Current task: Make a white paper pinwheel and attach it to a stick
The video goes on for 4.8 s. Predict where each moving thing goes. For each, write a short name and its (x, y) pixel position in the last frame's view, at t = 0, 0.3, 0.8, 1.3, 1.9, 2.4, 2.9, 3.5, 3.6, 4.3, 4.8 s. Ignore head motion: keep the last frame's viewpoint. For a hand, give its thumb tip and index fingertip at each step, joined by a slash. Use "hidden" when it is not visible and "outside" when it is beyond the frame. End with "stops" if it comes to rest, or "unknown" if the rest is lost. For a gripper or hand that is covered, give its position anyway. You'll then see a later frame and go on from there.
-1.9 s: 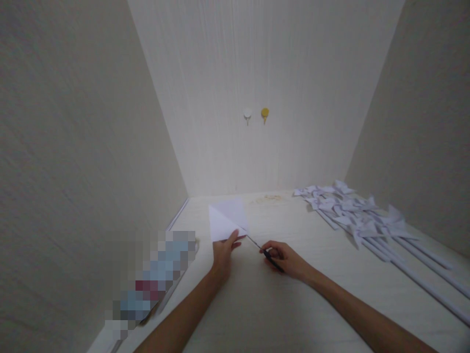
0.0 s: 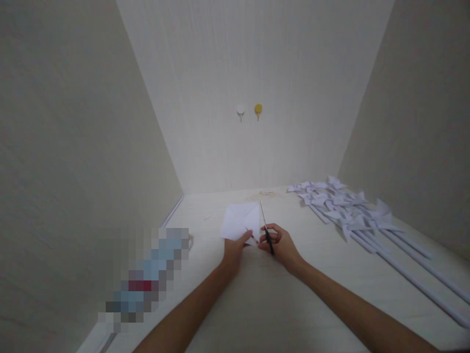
white paper square: (241, 222) (241, 222) (243, 221) (245, 223) (247, 224) (239, 219) (223, 219) (222, 218) (222, 218) (222, 218) (241, 221)
black-handled scissors: (266, 230) (266, 230) (267, 230) (267, 230) (268, 228) (267, 228) (259, 243) (258, 243) (258, 243) (259, 244) (268, 229)
left hand: (252, 231)/(250, 235) (252, 230)/(250, 233) (253, 231)/(251, 234) (256, 233)/(254, 233) (257, 235)/(254, 235) (251, 230)/(250, 231) (233, 222)/(234, 221) (234, 222)/(234, 222) (234, 222)/(234, 222) (234, 222)/(233, 221) (252, 231)/(250, 230)
right hand: (258, 246)/(264, 230) (258, 248)/(263, 232) (258, 246)/(264, 231) (258, 243)/(264, 231) (258, 241)/(265, 231) (260, 235)/(264, 231) (257, 248)/(255, 249) (258, 249)/(254, 250) (258, 249)/(254, 250) (257, 250)/(255, 249) (261, 239)/(266, 230)

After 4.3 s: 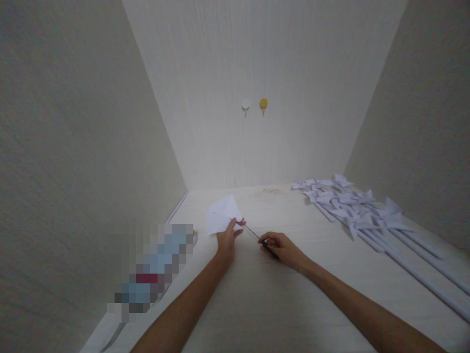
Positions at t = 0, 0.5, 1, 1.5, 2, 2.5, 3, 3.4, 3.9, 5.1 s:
white paper square: (225, 215) (245, 217) (249, 220) (250, 221) (251, 222) (254, 220) (253, 220) (258, 222) (257, 223) (245, 219)
black-handled scissors: (262, 241) (272, 227) (273, 226) (270, 228) (271, 227) (273, 226) (274, 224) (288, 216) (281, 221) (270, 229)
left hand: (237, 218)/(236, 217) (255, 228)/(253, 227) (260, 233)/(260, 233) (259, 232)/(256, 234) (260, 233)/(259, 235) (253, 226)/(253, 225) (244, 223)/(239, 219) (254, 230)/(253, 225) (260, 232)/(259, 225) (255, 227)/(252, 228)
right hand: (260, 247)/(259, 246) (265, 236)/(269, 228) (264, 239)/(270, 230) (263, 245)/(269, 230) (263, 241)/(269, 230) (267, 239)/(270, 226) (270, 235)/(272, 225) (279, 221)/(284, 215) (271, 228)/(275, 222) (261, 246)/(266, 230)

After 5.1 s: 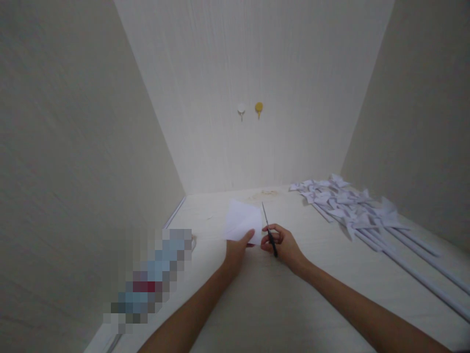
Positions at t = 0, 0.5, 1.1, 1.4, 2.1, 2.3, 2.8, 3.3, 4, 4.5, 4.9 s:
white paper square: (244, 222) (246, 222) (248, 223) (248, 223) (250, 225) (251, 224) (220, 221) stops
black-handled scissors: (269, 231) (271, 229) (271, 228) (271, 228) (272, 228) (273, 227) (260, 237) (260, 242) (259, 243) (260, 244) (261, 238)
left hand: (254, 230)/(250, 231) (255, 231)/(251, 232) (258, 233)/(256, 231) (258, 234)/(255, 231) (260, 236)/(258, 238) (261, 236)/(258, 237) (232, 221)/(231, 221) stops
right hand: (260, 248)/(265, 232) (261, 246)/(266, 231) (261, 243)/(268, 230) (261, 242)/(268, 230) (261, 243)/(267, 231) (263, 237)/(268, 230) (261, 243)/(260, 238) (260, 249)/(259, 245) (261, 249)/(259, 246) (261, 250)/(259, 246) (260, 249)/(260, 242)

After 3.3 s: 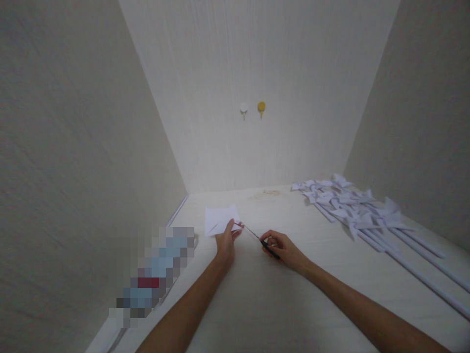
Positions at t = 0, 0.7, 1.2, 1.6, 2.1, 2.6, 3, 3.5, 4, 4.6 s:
white paper square: (222, 220) (223, 219) (223, 218) (222, 220) (252, 225) (248, 222) (246, 222) (250, 224) (252, 225) (259, 228)
black-handled scissors: (261, 241) (261, 242) (262, 243) (263, 237) (275, 227) (272, 229) (269, 230) (272, 227) (273, 227) (288, 217)
left hand: (234, 220)/(232, 219) (235, 220)/(233, 219) (235, 220)/(233, 219) (235, 221)/(233, 219) (262, 235)/(263, 235) (259, 233)/(257, 232) (258, 232)/(256, 233) (260, 234)/(260, 236) (244, 223)/(244, 223) (261, 239)/(256, 226)
right hand: (262, 248)/(261, 244) (263, 248)/(261, 245) (263, 249)/(261, 245) (261, 248)/(262, 241) (267, 236)/(274, 227) (263, 244)/(271, 229) (263, 249)/(269, 230) (265, 242)/(271, 229) (266, 242)/(272, 228) (279, 225)/(284, 216)

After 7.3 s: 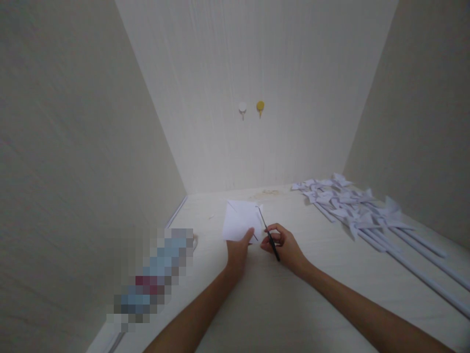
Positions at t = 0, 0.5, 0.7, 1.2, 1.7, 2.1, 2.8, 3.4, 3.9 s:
white paper square: (242, 221) (246, 221) (245, 221) (246, 222) (247, 221) (249, 222) (229, 218) stops
black-handled scissors: (268, 233) (272, 230) (271, 232) (271, 231) (272, 230) (273, 230) (267, 232) (262, 245) (262, 245)
left hand: (252, 228)/(246, 224) (259, 233)/(259, 237) (257, 233)/(257, 234) (259, 234)/(258, 237) (259, 237)/(259, 240) (261, 237)/(260, 240) (242, 223)/(239, 221) (237, 222)/(234, 221) (238, 223)/(236, 222)
right hand: (261, 247)/(267, 233) (264, 240)/(271, 230) (263, 244)/(269, 231) (263, 245)/(270, 230) (262, 244)/(270, 229) (263, 242)/(271, 229) (264, 241)/(265, 236) (260, 253)/(261, 249) (260, 254)/(261, 249)

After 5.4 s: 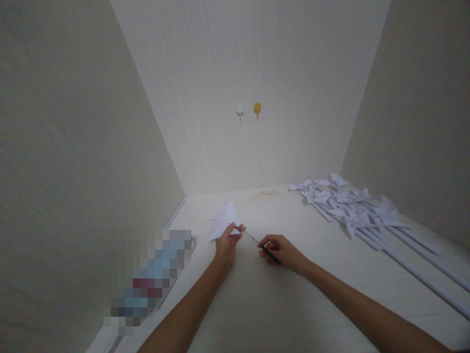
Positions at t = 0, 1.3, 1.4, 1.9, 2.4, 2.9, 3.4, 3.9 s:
white paper square: (224, 221) (254, 227) (256, 226) (258, 235) (246, 224) (254, 227) (251, 229) (244, 224)
black-handled scissors: (261, 246) (274, 225) (277, 221) (283, 219) (275, 225) (274, 224) (273, 226) (267, 230)
left hand: (235, 224)/(234, 224) (244, 226)/(244, 228) (245, 227)/(244, 229) (259, 241)/(258, 227) (251, 229)/(245, 222) (259, 234)/(257, 231) (260, 237)/(258, 241) (253, 231)/(252, 238)
right hand: (260, 254)/(260, 250) (267, 236)/(273, 226) (269, 233)/(275, 223) (276, 227)/(279, 219) (267, 232)/(272, 226) (268, 234)/(271, 226) (265, 237)/(267, 227) (260, 247)/(263, 231)

